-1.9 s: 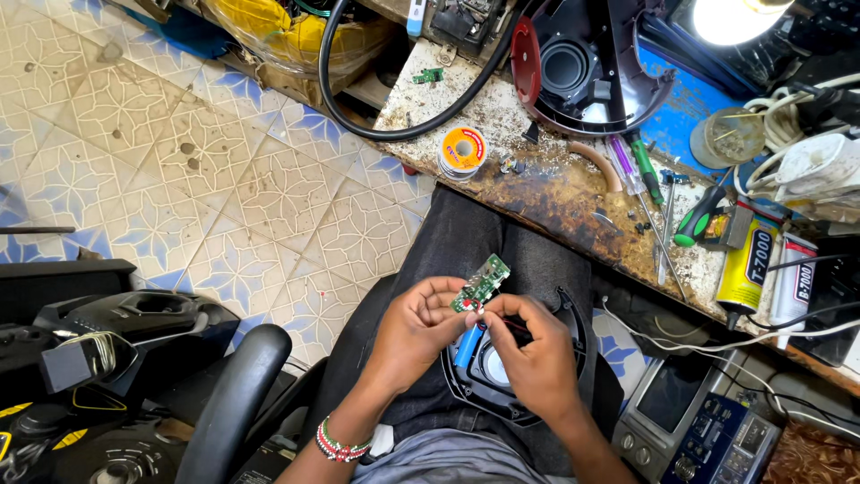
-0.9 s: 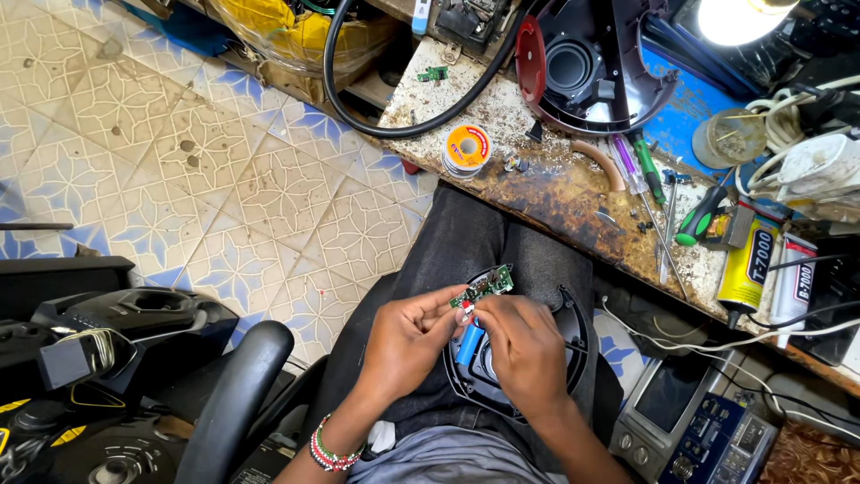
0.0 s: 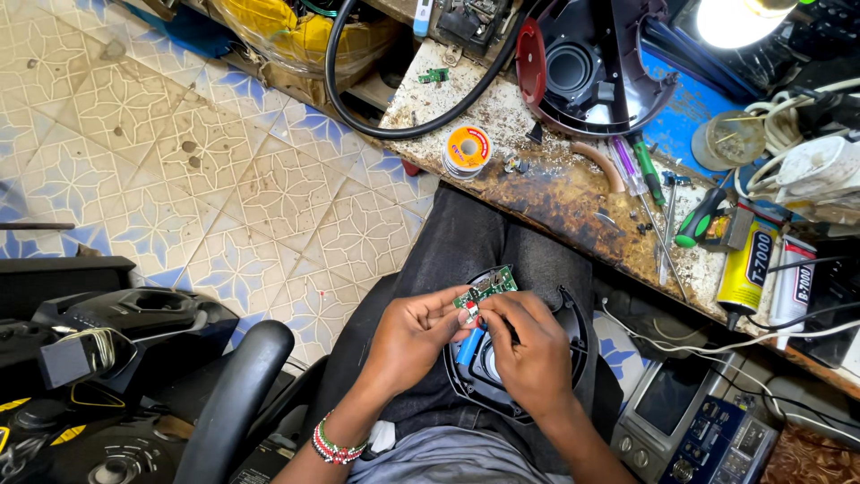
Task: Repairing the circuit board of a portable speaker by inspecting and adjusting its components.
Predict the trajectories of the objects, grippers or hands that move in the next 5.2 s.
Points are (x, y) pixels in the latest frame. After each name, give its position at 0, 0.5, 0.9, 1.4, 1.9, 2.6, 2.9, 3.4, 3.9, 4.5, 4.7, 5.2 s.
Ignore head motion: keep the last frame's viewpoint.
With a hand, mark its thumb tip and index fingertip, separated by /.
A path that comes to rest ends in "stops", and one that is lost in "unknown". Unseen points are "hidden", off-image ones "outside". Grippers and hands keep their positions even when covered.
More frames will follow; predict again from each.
green circuit board: (486, 289) (489, 285) (488, 285) (497, 297) (499, 294) (507, 297) stops
left hand: (467, 314)/(473, 288) (473, 312)/(478, 286) (474, 314)/(478, 286) (475, 311)/(486, 290) (474, 305)/(487, 285) (481, 304)/(492, 279) (481, 307)/(492, 282) (480, 305)/(490, 280) (481, 308)/(491, 283) (472, 309)/(492, 284) stops
right hand: (491, 311)/(484, 307) (487, 311)/(483, 306) (486, 311)/(482, 307) (523, 299)/(517, 281) (519, 314)/(529, 261) (513, 314)/(518, 274) stops

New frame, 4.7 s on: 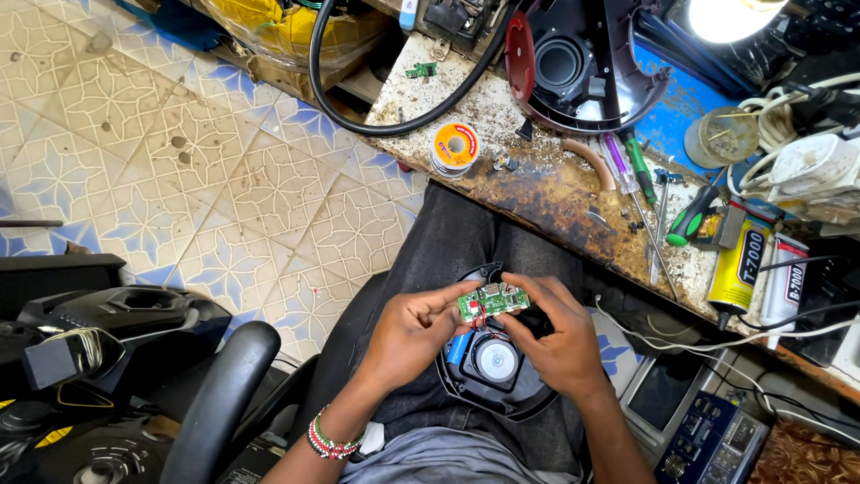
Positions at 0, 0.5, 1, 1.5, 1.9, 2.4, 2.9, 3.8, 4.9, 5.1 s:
left hand: (462, 311)/(480, 286) (461, 313)/(480, 285) (461, 312)/(479, 286) (461, 313)/(480, 285) (461, 314)/(480, 286) (460, 314)/(479, 286) (460, 314)/(479, 286) (462, 314)/(479, 287) (480, 325)/(480, 286) (479, 325)/(479, 286)

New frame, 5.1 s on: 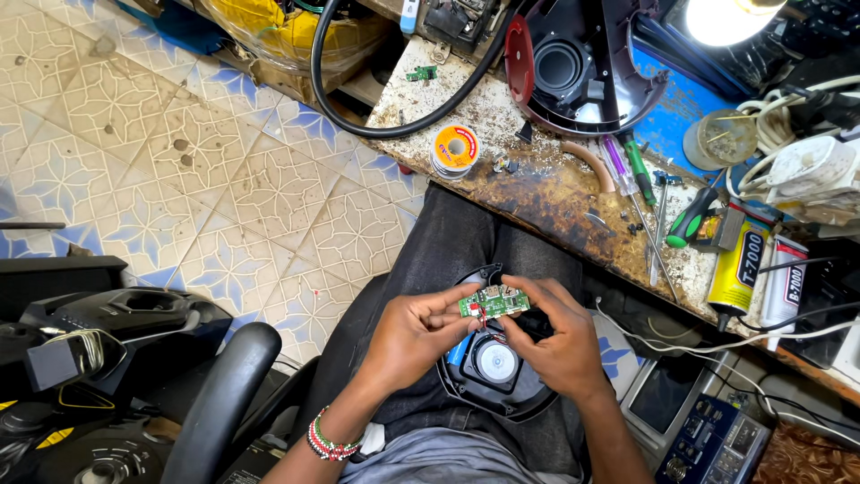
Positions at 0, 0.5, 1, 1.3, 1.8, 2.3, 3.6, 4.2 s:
green circuit board: (493, 302) (494, 302) (494, 302) (495, 303) (494, 304) (494, 304) (467, 283) (571, 341)
black speaker housing with driver and blue battery: (499, 362) (499, 362) (499, 362) (499, 362) (499, 362) (499, 362) (459, 380) (519, 406)
left hand: (478, 326)/(479, 287) (478, 325)/(480, 287) (479, 327)/(480, 287) (479, 327)/(479, 287) (478, 328)/(481, 288) (478, 327)/(480, 288) (447, 299)/(451, 286) (521, 336)/(545, 317)
right hand: (502, 319)/(505, 280) (503, 318)/(505, 279) (502, 320)/(504, 279) (503, 319)/(504, 280) (503, 319)/(504, 280) (503, 321)/(505, 280) (555, 353)/(530, 347) (601, 401)/(623, 329)

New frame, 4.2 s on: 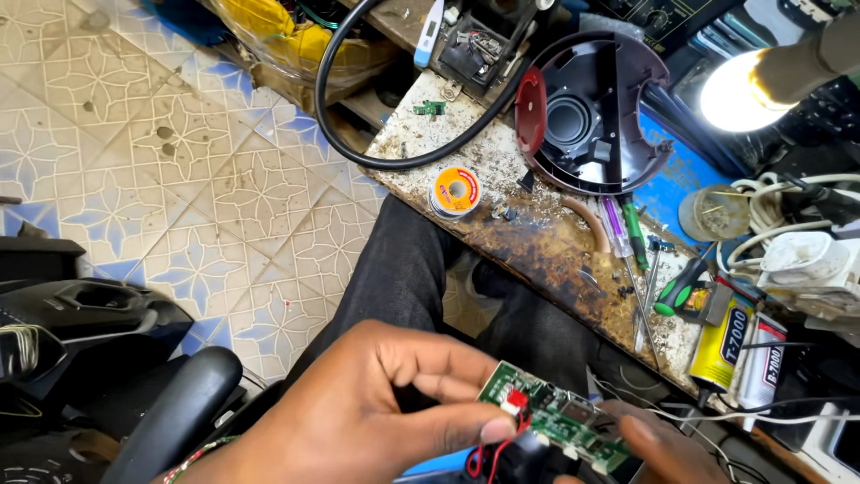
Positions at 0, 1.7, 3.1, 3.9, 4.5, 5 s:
green circuit board: (556, 417) (554, 468) (567, 462) stops
left hand: (514, 436)/(539, 409) outside/(544, 455) outside/(559, 449) outside/(555, 456) stops
right hand: (577, 474)/(606, 398) outside/(600, 447) outside/(649, 433) outside/(635, 473) (639, 475)/outside outside/(638, 442)

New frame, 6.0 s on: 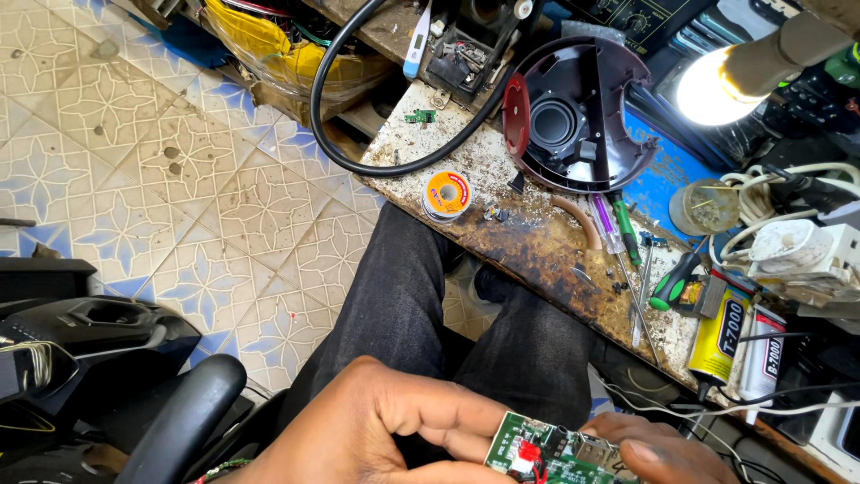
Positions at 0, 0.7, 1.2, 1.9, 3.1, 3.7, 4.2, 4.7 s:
green circuit board: (562, 456) (563, 458) (564, 458) (564, 459) (543, 409) (538, 413) (542, 434) (546, 434)
left hand: outside/(550, 444) outside/(551, 444) outside/(555, 448) outside/(556, 448) (507, 469)/(536, 424) outside/(532, 441) outside/(533, 467) outside/(546, 465)
right hand: outside/(630, 436) outside/(643, 428) outside/(641, 432) outside/(641, 428) (542, 415)/(555, 357) (538, 428)/(553, 356) (537, 452)/(550, 381) (540, 455)/(557, 383)

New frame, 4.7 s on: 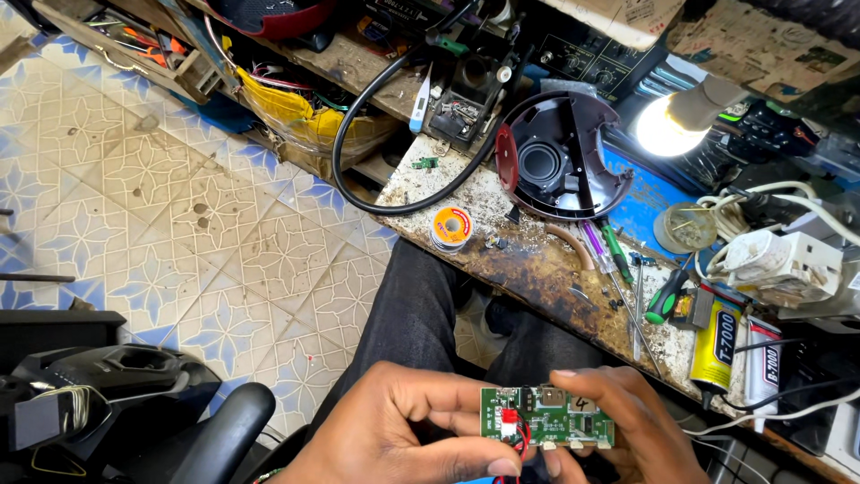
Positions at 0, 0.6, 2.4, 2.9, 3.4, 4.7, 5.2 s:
green circuit board: (547, 417) (551, 436) (554, 453) (552, 450) (553, 451) (506, 420) (505, 419)
metal tweezers: (638, 312) (638, 312) (638, 312) (638, 312) (638, 312) (641, 304) (667, 349)
right hand: (548, 448)/(556, 379) (549, 451)/(565, 392) (589, 471)/(577, 410) (589, 476)/(577, 406) (588, 473)/(579, 407) (649, 327)/(650, 330) (663, 355)/(668, 341)

